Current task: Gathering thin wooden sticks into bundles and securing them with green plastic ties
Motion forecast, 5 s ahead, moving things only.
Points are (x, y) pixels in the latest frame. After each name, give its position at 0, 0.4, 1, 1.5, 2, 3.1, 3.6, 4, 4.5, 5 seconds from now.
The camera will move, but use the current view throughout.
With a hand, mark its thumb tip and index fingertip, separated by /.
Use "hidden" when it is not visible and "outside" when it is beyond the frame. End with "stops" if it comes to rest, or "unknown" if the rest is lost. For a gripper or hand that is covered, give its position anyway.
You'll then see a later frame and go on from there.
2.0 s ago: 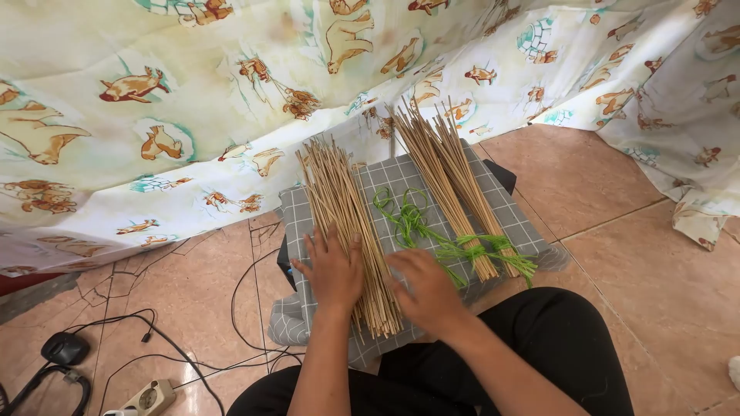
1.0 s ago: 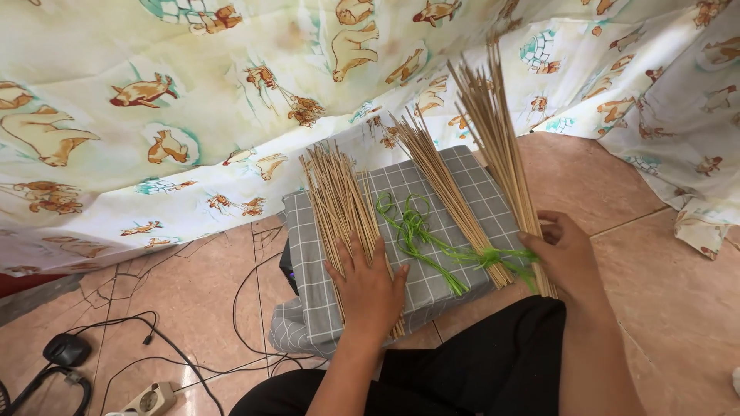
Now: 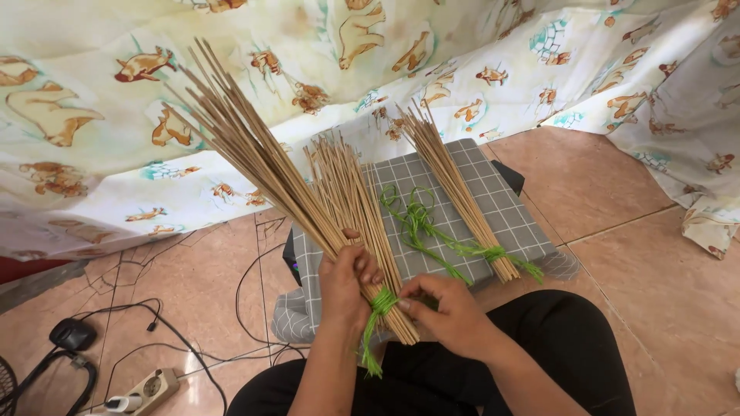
bundle of thin wooden sticks: (303, 208) (291, 216) (277, 214) (325, 205) (264, 215) (276, 205) (251, 233) (334, 218) (341, 243) (303, 229)
green plastic tie: (380, 310) (384, 310) (386, 294) (395, 302) (389, 280) (401, 304) (449, 222) (469, 250) stops
left hand: (360, 249)/(354, 235) (354, 247)/(349, 242) (348, 245)/(338, 235) (378, 251)/(375, 238) (342, 231)/(338, 230) (364, 245)/(365, 246) (300, 238)/(303, 239) (373, 251)/(371, 250) (366, 259)/(364, 247) (321, 257)/(316, 251)
right hand: (406, 308)/(400, 307) (401, 325)/(390, 320) (406, 308)/(391, 294) (428, 262)/(424, 252) (450, 261)/(435, 240) (390, 314)/(401, 300) (449, 215)/(475, 187) (387, 338)/(383, 271) (396, 296)/(401, 257) (386, 295)/(398, 258)

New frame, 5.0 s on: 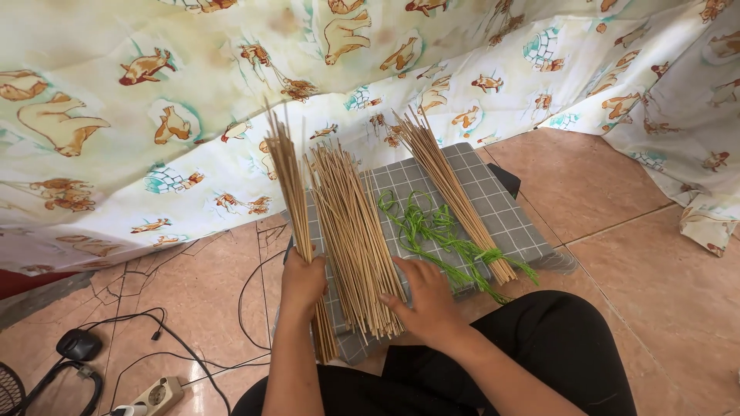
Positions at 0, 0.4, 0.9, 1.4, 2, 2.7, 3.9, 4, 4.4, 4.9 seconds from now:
bundle of thin wooden sticks: (302, 231) (331, 227) hidden hidden hidden hidden hidden hidden hidden hidden
pile of loose wooden sticks: (356, 237) (363, 235) (349, 230) (344, 231) (353, 222) stops
left hand: (319, 259)/(315, 252) (346, 250)/(333, 244) (347, 249)/(333, 243) (332, 256)/(325, 234) (356, 243)/(338, 227) (346, 238)/(329, 221) (343, 251)/(328, 232) (344, 250)/(328, 239) (343, 252)/(333, 248) (349, 240)/(334, 245)
right hand: (385, 295)/(396, 258) (371, 292)/(380, 259) (370, 297)/(367, 268) (372, 295)/(376, 263) (379, 298)/(378, 264) (366, 314)/(377, 260) (368, 320)/(373, 268) (369, 319)/(369, 276) (372, 309)/(373, 271) (378, 301)/(379, 269)

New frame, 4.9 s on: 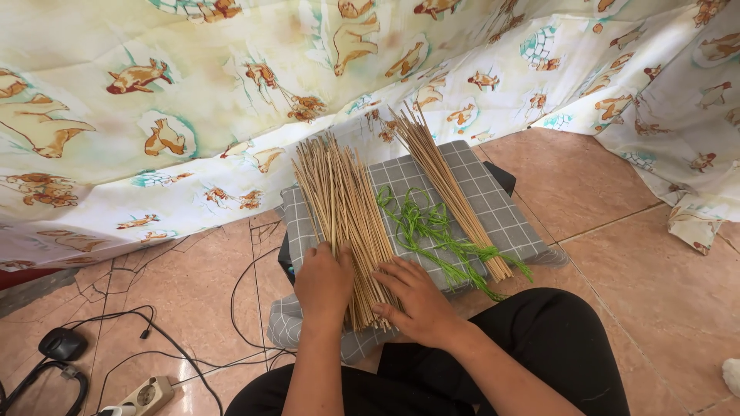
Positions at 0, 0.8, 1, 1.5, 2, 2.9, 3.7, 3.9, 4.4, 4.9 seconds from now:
bundle of thin wooden sticks: (451, 196) (451, 196) (451, 196) (457, 195) (501, 228) (232, 226) (265, 226) (279, 229) (304, 233) (251, 222)
green plastic tie: (488, 254) (488, 254) (488, 254) (487, 246) (558, 330) (370, 318) (372, 322) (369, 329) (389, 342) (398, 326)
left hand: (344, 245)/(329, 250) (347, 250)/(336, 241) (353, 247)/(340, 243) (354, 249)/(344, 244) (384, 250)/(376, 239) (327, 252)/(322, 244) (329, 246)/(327, 239) (336, 249)/(334, 242) (351, 250)/(353, 239) (330, 249)/(330, 237)
right hand: (374, 307)/(374, 275) (378, 308)/(377, 280) (441, 250)/(441, 239) (484, 234)/(486, 228) (558, 305)/(556, 276) (387, 338)/(381, 328) (418, 312)/(396, 290) (396, 330)/(389, 326) (409, 382)/(431, 356) (420, 272)/(396, 260)

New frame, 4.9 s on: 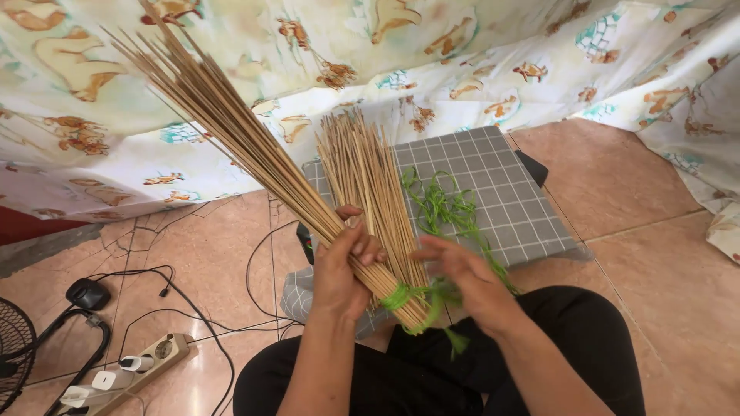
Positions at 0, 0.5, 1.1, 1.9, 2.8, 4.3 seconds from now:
bundle of thin wooden sticks: (283, 183) (254, 180) (256, 193) (371, 214) (373, 214) hidden
green plastic tie: (419, 303) (409, 298) (491, 210) (508, 211) stops
left hand: (357, 220)/(357, 208) (374, 233)/(364, 225) (343, 221)/(339, 214) (396, 236)/(399, 233) (374, 217)/(352, 200) (375, 215)/(367, 195)
right hand: (446, 252)/(420, 238) (400, 304)/(410, 284) (463, 224)/(494, 181) (392, 305)/(417, 240) (390, 261)/(398, 236) (397, 250)/(397, 220)

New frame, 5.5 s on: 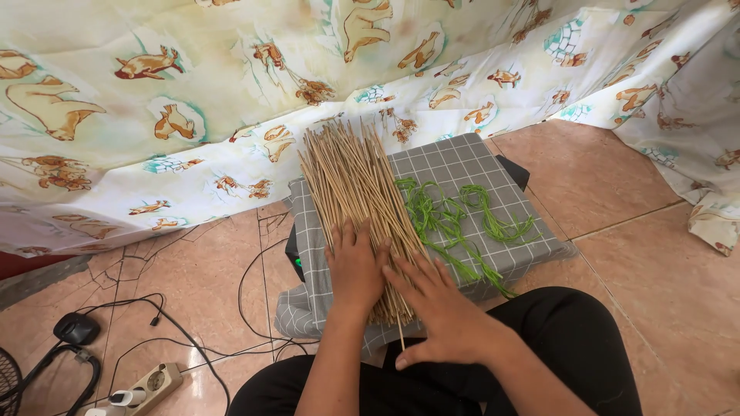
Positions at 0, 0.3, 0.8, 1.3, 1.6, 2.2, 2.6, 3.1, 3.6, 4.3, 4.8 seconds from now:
pile of loose wooden sticks: (361, 220) (366, 222) (370, 231) (371, 218) (374, 223) (377, 216) (402, 204) (396, 211) stops
bundle of thin wooden sticks: hidden hidden hidden hidden hidden hidden (330, 230) (339, 231) (357, 225) (345, 152) (320, 167)
left hand: (387, 241)/(367, 222) (391, 248)/(374, 225) (334, 255)/(318, 256) (349, 239)/(331, 244) (349, 236)/(334, 239) (344, 231)/(338, 234) (342, 245)/(339, 242) (343, 231)/(347, 237) (377, 262)/(376, 247) (374, 219)/(359, 193) (346, 296)/(340, 284)
right hand: (394, 368)/(387, 269) (405, 370)/(387, 280) (420, 262)/(416, 246) (402, 265)/(406, 239) (392, 263)/(404, 244) (377, 282)/(377, 241) (375, 286)/(378, 259) (374, 297)/(368, 267) (410, 248)/(394, 234) (294, 224)/(304, 213) (296, 236)/(299, 222)

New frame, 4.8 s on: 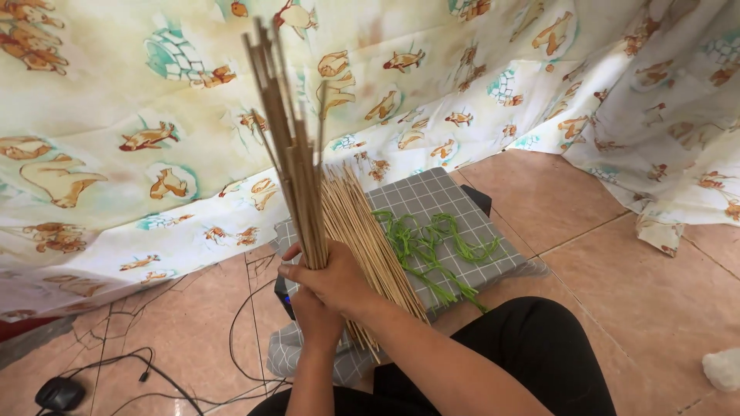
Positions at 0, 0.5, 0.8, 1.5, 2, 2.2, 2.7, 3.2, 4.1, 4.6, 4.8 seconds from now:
green plastic tie: (439, 266) (439, 266) (439, 266) (415, 234) (442, 262) (443, 281) (507, 245) (519, 233) (404, 272) (405, 309) (403, 310)
bundle of thin wooden sticks: (304, 208) (293, 214) (255, 206) (384, 169) (300, 191) (297, 202) (271, 225) (199, 217) (286, 211) (276, 228) (272, 227)
left hand: (336, 328)/(329, 316) (334, 271)/(335, 265) (323, 261)/(325, 250) (411, 247)/(407, 224) (357, 260)/(361, 266) (356, 264)/(359, 271) (332, 266)/(336, 272) (308, 259)/(313, 255) (373, 262)/(385, 255) (360, 267)/(363, 281) (350, 261)/(359, 286)
right hand: (285, 273)/(287, 259) (362, 253)/(365, 203) (446, 244)/(456, 228) (424, 231)/(420, 219) (465, 217)/(444, 188) (484, 234)/(459, 219) (549, 216)/(544, 211) (658, 217)/(640, 218) (395, 283)/(377, 234) (390, 347)/(386, 342) (383, 352)/(380, 345)

